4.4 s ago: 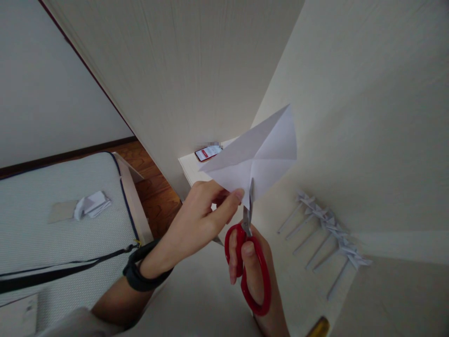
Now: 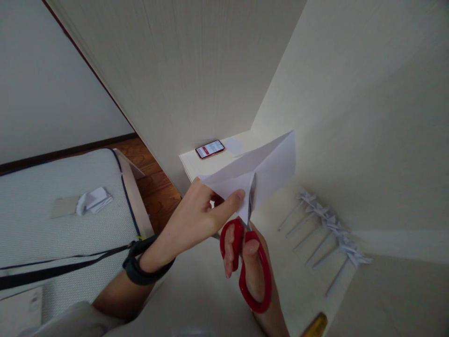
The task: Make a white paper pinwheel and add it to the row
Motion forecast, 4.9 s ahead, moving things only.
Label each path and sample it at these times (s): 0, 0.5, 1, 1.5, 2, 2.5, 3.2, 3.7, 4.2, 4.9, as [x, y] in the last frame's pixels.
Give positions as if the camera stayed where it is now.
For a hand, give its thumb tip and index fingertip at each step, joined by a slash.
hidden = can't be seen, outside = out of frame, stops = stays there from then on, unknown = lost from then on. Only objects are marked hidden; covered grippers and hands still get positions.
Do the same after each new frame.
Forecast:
left hand: [241, 191]/[239, 197] [240, 190]/[239, 192] [238, 191]/[240, 194] [240, 193]/[233, 210] [242, 195]/[238, 203] [237, 191]/[230, 206] [236, 193]/[241, 191] unknown

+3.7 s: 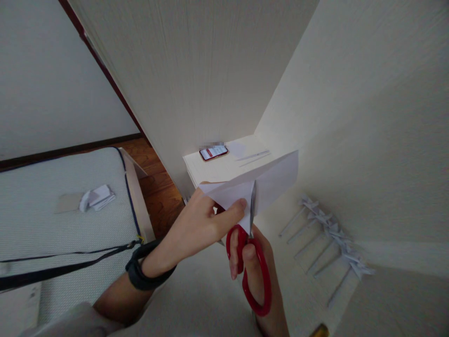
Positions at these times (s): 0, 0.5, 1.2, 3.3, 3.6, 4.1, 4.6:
white square paper: [255, 180] [256, 180] [254, 179] [249, 183] [260, 179] [248, 159] [248, 148]
red-handled scissors: [250, 235] [250, 235] [248, 235] [310, 215] [315, 216] [281, 213] [240, 220]
right hand: [245, 244]/[233, 252] [239, 241]/[230, 245] [235, 239]/[231, 247] [266, 212]/[279, 214] [268, 210]/[280, 216] [282, 223]/[257, 223] [242, 234]/[224, 228]

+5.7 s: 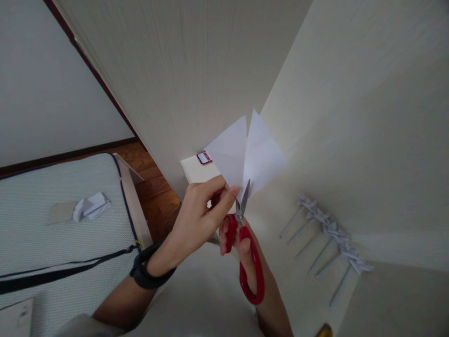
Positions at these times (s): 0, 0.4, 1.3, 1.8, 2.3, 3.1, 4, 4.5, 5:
right hand: [238, 237]/[223, 235] [240, 239]/[223, 235] [248, 240]/[225, 233] [245, 238]/[221, 233] [242, 235]/[220, 230] unknown

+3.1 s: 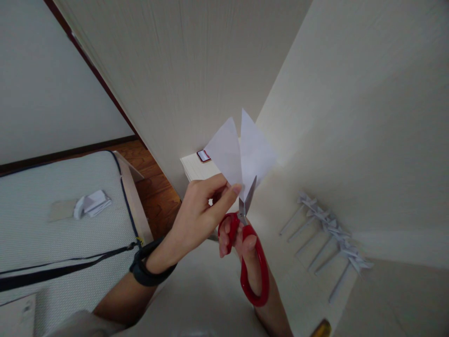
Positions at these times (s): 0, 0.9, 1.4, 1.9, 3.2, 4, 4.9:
white square paper: [241, 154] [241, 153] [246, 151] [249, 149] [254, 148] stops
left hand: [238, 186]/[218, 208] [238, 186]/[218, 208] [240, 188]/[226, 208] [241, 191]/[227, 211] [242, 192]/[229, 213] [243, 191]/[229, 212] [242, 190]/[235, 210]

